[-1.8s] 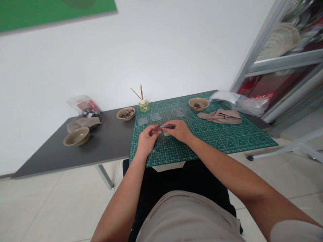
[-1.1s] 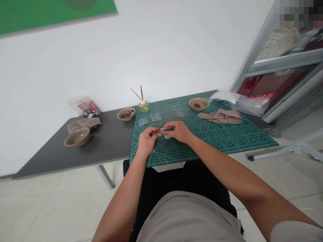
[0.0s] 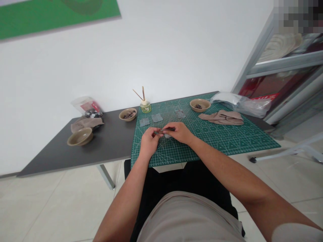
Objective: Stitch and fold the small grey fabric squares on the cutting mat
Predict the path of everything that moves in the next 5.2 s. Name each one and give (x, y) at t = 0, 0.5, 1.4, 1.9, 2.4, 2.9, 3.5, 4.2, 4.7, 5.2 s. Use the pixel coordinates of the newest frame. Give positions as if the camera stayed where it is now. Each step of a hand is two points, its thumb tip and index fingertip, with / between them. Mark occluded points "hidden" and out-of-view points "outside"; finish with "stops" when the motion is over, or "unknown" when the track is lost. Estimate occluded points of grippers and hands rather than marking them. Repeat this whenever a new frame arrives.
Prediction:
left hand: (161, 134)/(161, 133) (161, 135)/(162, 132) (161, 135)/(162, 133) (161, 135)/(162, 130) (161, 132)/(158, 129) (159, 131)/(157, 131) (158, 132)/(157, 133) (155, 132)/(154, 133) stops
right hand: (163, 132)/(161, 132) (163, 132)/(162, 132) (163, 133)/(163, 132) (163, 132)/(163, 132) (166, 128)/(162, 127) (163, 134)/(155, 129) (162, 135)/(154, 129) (159, 134)/(150, 130) (160, 133)/(150, 127) (161, 133)/(151, 126)

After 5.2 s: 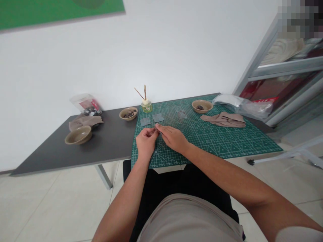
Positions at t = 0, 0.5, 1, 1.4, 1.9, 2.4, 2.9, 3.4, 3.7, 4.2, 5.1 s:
right hand: (163, 134)/(153, 126) (162, 132)/(153, 124) (162, 134)/(152, 128) (163, 135)/(155, 128) (162, 134)/(155, 127) (162, 134)/(154, 126) (162, 135)/(153, 129) (164, 131)/(158, 124) (166, 127)/(161, 121) (163, 133)/(155, 127) (164, 132)/(156, 126)

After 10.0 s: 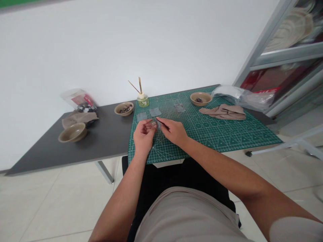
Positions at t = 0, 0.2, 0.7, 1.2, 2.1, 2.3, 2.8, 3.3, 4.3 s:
folded grey fabric square: (159, 124) (160, 122) (161, 123) (162, 122) (163, 128) (164, 129) (164, 132) stops
small pale grey piece: (153, 123) (155, 124) (155, 123) (154, 123) (156, 126) (158, 128) (160, 132) stops
left hand: (156, 126)/(152, 123) (158, 125)/(154, 124) (157, 125)/(153, 124) (155, 124)/(153, 125) (157, 127)/(156, 122) (159, 131)/(162, 127) (160, 134)/(163, 129) stops
right hand: (161, 125)/(155, 119) (162, 124)/(156, 118) (162, 123)/(159, 117) (163, 122)/(161, 119) (159, 126)/(159, 124) (163, 127)/(164, 125) (163, 130)/(162, 129) (161, 131)/(162, 131) (161, 132)/(163, 133)

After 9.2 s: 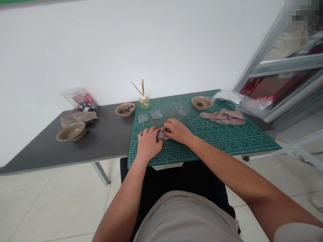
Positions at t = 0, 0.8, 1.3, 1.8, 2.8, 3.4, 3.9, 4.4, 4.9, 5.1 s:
folded grey fabric square: (163, 134) (162, 135) (163, 135) (163, 135) (166, 127) (190, 102) (168, 104) (167, 108) (170, 107) (168, 111)
small pale grey piece: (160, 135) (160, 136) (160, 136) (159, 136) (148, 129) (150, 130) stops
left hand: (161, 137)/(162, 130) (161, 137)/(162, 130) (161, 137)/(162, 130) (161, 136)/(161, 131) (149, 130)/(150, 128) (150, 132)/(151, 129) (151, 132)/(152, 130) stops
right hand: (164, 131)/(166, 132) (162, 134)/(163, 135) (163, 134)/(165, 135) (162, 134)/(161, 133) (170, 128)/(166, 126) (186, 103)/(190, 102) (167, 110)/(169, 102) (168, 112)/(164, 104) (171, 112)/(168, 103) (170, 114)/(164, 108)

